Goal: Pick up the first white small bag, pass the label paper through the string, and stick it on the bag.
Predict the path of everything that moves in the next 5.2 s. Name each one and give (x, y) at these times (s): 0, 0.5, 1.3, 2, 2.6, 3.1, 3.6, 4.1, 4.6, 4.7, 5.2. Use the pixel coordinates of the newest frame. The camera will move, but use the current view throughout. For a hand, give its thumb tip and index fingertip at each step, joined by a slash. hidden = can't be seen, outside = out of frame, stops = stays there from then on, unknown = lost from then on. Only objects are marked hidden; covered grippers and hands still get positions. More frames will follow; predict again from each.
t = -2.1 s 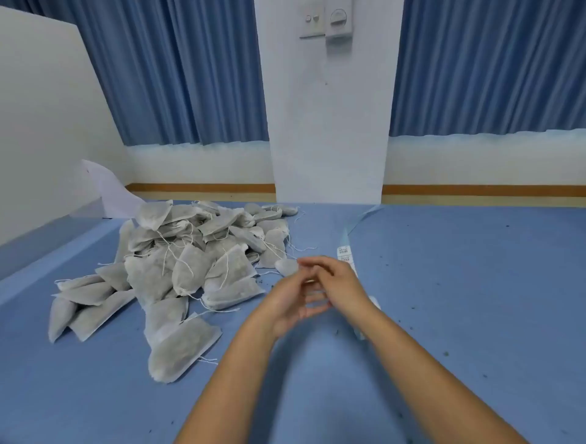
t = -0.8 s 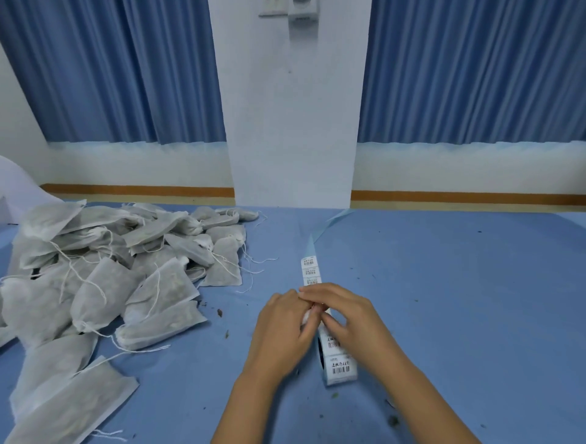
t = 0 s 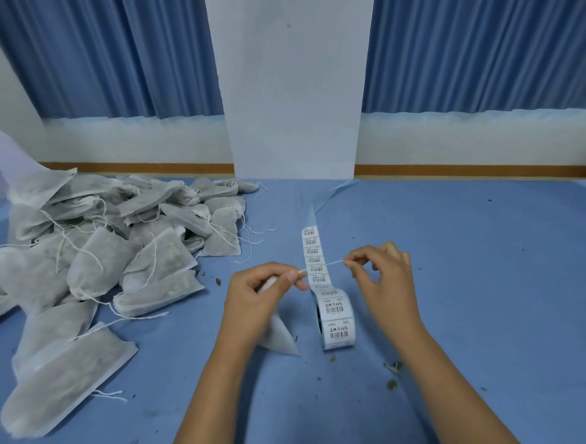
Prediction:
white drawstring sachet bag: (277, 328) (282, 329) (289, 321) (286, 332) (282, 319) (270, 294) (288, 275) (285, 234) (289, 220) stops
roll of barcode labels: (335, 320) (335, 320) (335, 320) (335, 320) (335, 320) (335, 320) (335, 320) (343, 334) (340, 327) stops
white barcode label sticker: (309, 233) (309, 233) (309, 233) (309, 233) (309, 233) (309, 233) (309, 232) (309, 231) (301, 241) (300, 242) (297, 233)
left hand: (296, 272)/(304, 281) (311, 286)/(319, 285) (300, 271)/(305, 276) (316, 276)/(319, 275) (282, 284)/(302, 269) (253, 250)/(258, 263) (305, 274)/(302, 257) (280, 236)/(285, 227) (293, 231)/(296, 226) (292, 232)/(297, 225) (300, 231)/(296, 225)
right hand: (346, 263)/(343, 266) (323, 268)/(322, 272) (319, 268)/(321, 270) (327, 264)/(329, 274) (371, 243)/(365, 249) (279, 301)/(280, 305) (297, 287)/(297, 294) (315, 232)/(326, 230) (305, 230)/(301, 234) (299, 228)/(299, 235) (301, 236)/(296, 231)

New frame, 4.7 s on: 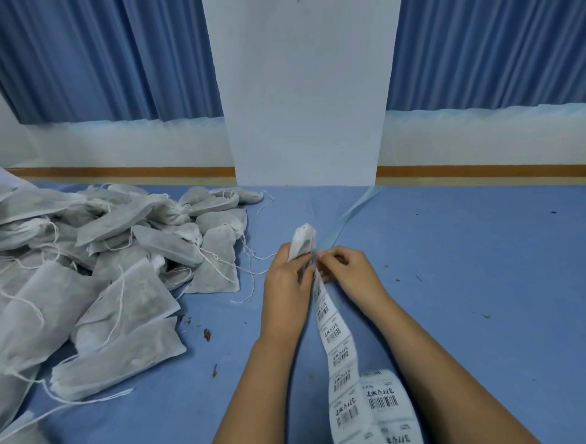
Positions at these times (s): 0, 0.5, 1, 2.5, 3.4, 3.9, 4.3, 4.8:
white drawstring sachet bag: (302, 245) (301, 243) (299, 245) (323, 291) (318, 303) (318, 308) (314, 311) (310, 306)
roll of barcode labels: (383, 412) (384, 414) (385, 419) (386, 433) stops
white barcode label sticker: (318, 275) (314, 264) (317, 274) (377, 319) (336, 323) (334, 313) (321, 311) (318, 306)
left hand: (307, 263)/(313, 253) (317, 262)/(311, 252) (311, 261)/(315, 258) (355, 360)/(358, 343) (353, 390)/(364, 333) (325, 350)/(345, 330) (323, 340)/(263, 271) (321, 333)/(266, 279)
right hand: (316, 255)/(316, 265) (319, 266)/(312, 261) (322, 267)/(313, 269) (393, 334)/(417, 405) (338, 360)/(351, 377) (327, 360)/(355, 335) (342, 348)/(350, 347) (340, 347)/(346, 376)

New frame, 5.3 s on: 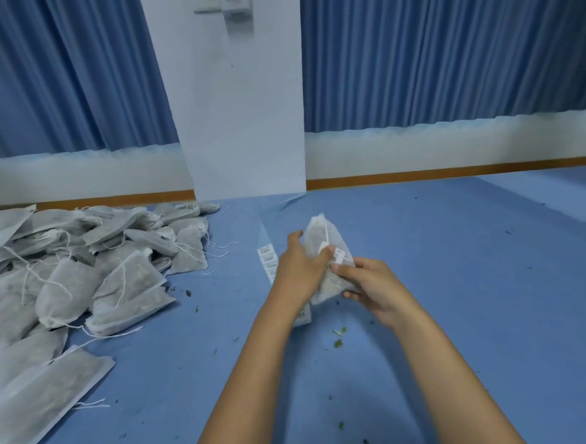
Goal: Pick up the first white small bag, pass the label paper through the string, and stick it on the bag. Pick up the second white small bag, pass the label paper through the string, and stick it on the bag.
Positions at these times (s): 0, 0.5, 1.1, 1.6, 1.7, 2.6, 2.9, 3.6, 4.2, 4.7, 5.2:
white drawstring sachet bag: (328, 258) (409, 225) stops
white drawstring sachet bag: (130, 312) (130, 312) (118, 314) (239, 277) (239, 279) (222, 322) (205, 325) (230, 321) (232, 321) (243, 317) (238, 320)
white barcode label sticker: (335, 254) (412, 220) stops
left hand: (329, 241)/(305, 227) (367, 253)/(367, 240) (170, 309)/(157, 291) (224, 271)/(227, 271) (220, 273)/(220, 280) (274, 283)/(270, 273) (254, 283)/(252, 289) (260, 281)/(259, 288) (265, 288)/(269, 284) (264, 286)/(274, 284) (269, 284)/(270, 283)
right hand: (329, 267)/(327, 268) (370, 270)/(358, 269) (257, 292)/(246, 286) (261, 289)/(258, 245) (263, 285)/(261, 251) (272, 272)/(269, 273) (286, 265)/(284, 267) (297, 263)/(294, 265) (269, 273)/(267, 279) (281, 267)/(278, 271) (284, 263)/(281, 266)

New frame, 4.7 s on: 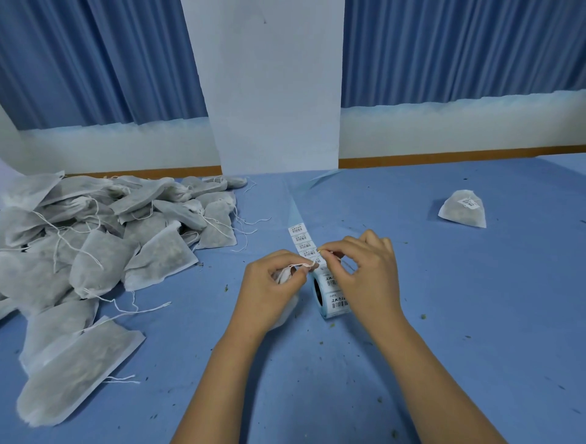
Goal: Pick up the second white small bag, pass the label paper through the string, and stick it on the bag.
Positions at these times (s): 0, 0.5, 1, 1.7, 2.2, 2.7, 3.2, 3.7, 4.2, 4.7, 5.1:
white drawstring sachet bag: (286, 304) (280, 306) (275, 275) (284, 303) (284, 307) (281, 305) (283, 313) (281, 315) (274, 330) (273, 335) (272, 315)
left hand: (304, 268)/(317, 267) (310, 267)/(313, 266) (298, 256)/(311, 251) (312, 261)/(318, 264) (303, 262)/(313, 256) (299, 257)/(304, 256) (310, 262)/(316, 268) (304, 260)/(315, 267) (312, 288)/(315, 291) (292, 297)/(301, 303) (280, 276)/(281, 280)
right hand: (325, 249)/(321, 253) (328, 244)/(325, 248) (310, 260)/(309, 267) (319, 252)/(313, 260) (313, 253)/(307, 256) (305, 254)/(314, 252) (316, 256)/(315, 262) (311, 255)/(316, 264) (356, 245)/(347, 248) (346, 240)/(345, 242) (310, 255)/(318, 252)

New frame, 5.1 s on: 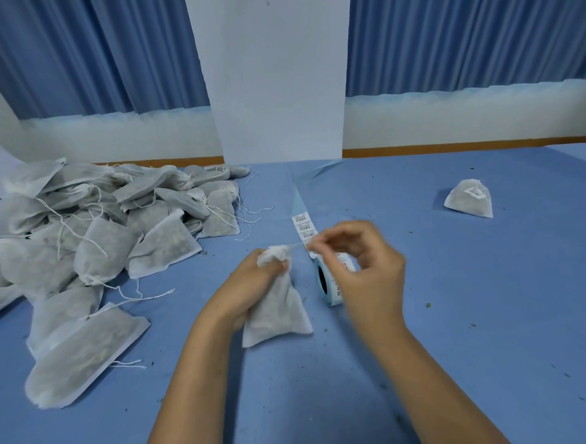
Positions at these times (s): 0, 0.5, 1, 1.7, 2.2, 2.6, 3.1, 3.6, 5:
white drawstring sachet bag: (277, 302) (279, 270) (276, 284) (276, 281) (273, 258) (274, 237) (267, 230) (277, 231) (311, 266)
roll of barcode labels: (333, 279) (333, 279) (333, 279) (333, 279) (333, 279) (333, 279) (332, 265) (329, 265) (344, 282)
white barcode label sticker: (301, 218) (301, 218) (301, 218) (301, 218) (301, 218) (301, 218) (303, 205) (286, 223) (321, 235)
left hand: (284, 263)/(286, 268) (270, 238)/(280, 229) (287, 251)/(294, 241) (276, 240)/(286, 249) (275, 243)/(260, 213) (261, 224)/(267, 214) (256, 224)/(255, 202) (278, 222)/(284, 216) (304, 240)/(312, 237)
right hand: (316, 241)/(325, 238) (307, 255)/(308, 243) (329, 257)/(323, 253) (294, 273)/(285, 274) (283, 284)/(270, 281) (324, 230)/(327, 227) (308, 215)/(308, 211) (286, 225)/(284, 223) (309, 250)/(307, 235)

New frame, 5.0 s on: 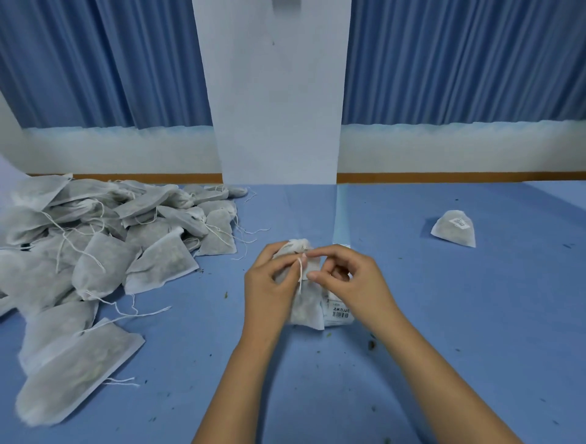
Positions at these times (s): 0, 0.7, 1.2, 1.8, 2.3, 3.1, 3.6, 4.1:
white drawstring sachet bag: (306, 288) (297, 286) (298, 277) (297, 288) (309, 294) (313, 285) (405, 275) (504, 255)
white barcode label sticker: (318, 260) (321, 272) (313, 269) (314, 267) (313, 275) (315, 275) (418, 264) hidden
left hand: (300, 263)/(309, 260) (305, 265)/(302, 248) (291, 270)/(301, 236) (292, 269)/(302, 246) (311, 282)/(322, 250) (319, 264)/(302, 219) (411, 264)/(389, 253) (484, 283)/(446, 261)
right hand: (305, 273)/(304, 259) (317, 270)/(320, 271) (319, 273)/(321, 274) (317, 268)/(316, 265) (315, 268)/(309, 253) (319, 262)/(321, 264) (423, 261)/(420, 274) (508, 288)/(496, 291)

